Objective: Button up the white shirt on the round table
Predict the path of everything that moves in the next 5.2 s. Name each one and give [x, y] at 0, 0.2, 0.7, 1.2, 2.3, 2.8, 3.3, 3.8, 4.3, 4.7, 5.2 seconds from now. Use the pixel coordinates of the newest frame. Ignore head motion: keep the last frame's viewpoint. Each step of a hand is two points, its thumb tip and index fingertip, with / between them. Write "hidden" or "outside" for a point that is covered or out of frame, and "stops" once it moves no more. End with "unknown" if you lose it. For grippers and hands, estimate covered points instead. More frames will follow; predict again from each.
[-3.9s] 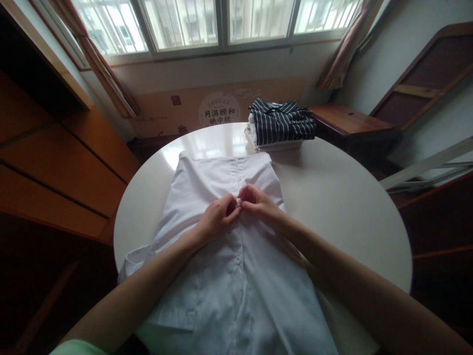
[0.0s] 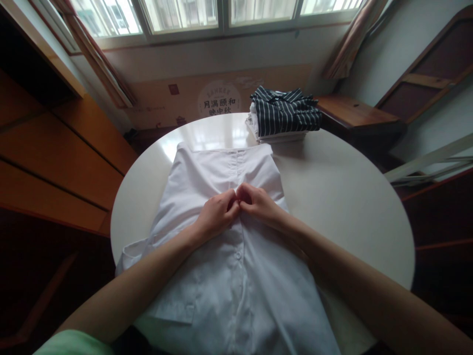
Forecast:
right hand: [241, 202]/[242, 202] [241, 202]/[242, 202] [241, 203]/[241, 203] [243, 202]/[242, 203] [236, 198]/[240, 193] [237, 201]/[238, 198] [239, 205]/[238, 195] [238, 205]/[241, 192] [238, 206]/[241, 208] stops

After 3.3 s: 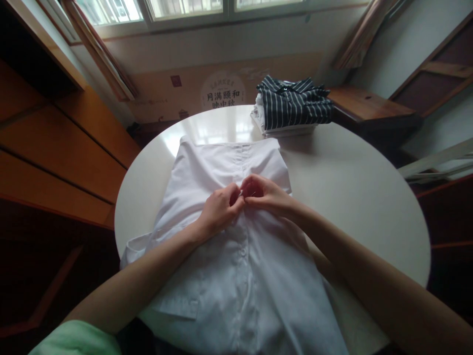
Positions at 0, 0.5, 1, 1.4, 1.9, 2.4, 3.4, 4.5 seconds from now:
right hand: [244, 201]/[243, 191] [243, 201]/[246, 188] [243, 202]/[246, 204] [243, 201]/[248, 203] [244, 202]/[245, 202] [245, 201]/[248, 202] [244, 199]/[245, 197] [243, 199]/[245, 196]

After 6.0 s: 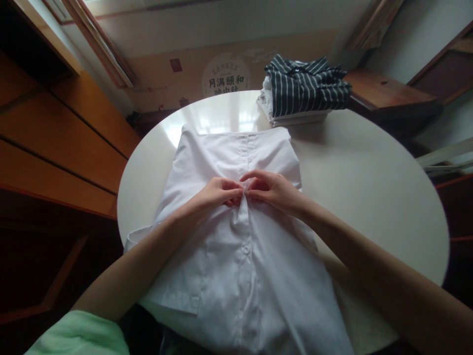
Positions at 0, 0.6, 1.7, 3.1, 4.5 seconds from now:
right hand: [246, 194]/[241, 186] [247, 193]/[244, 191] [247, 194]/[248, 195] stops

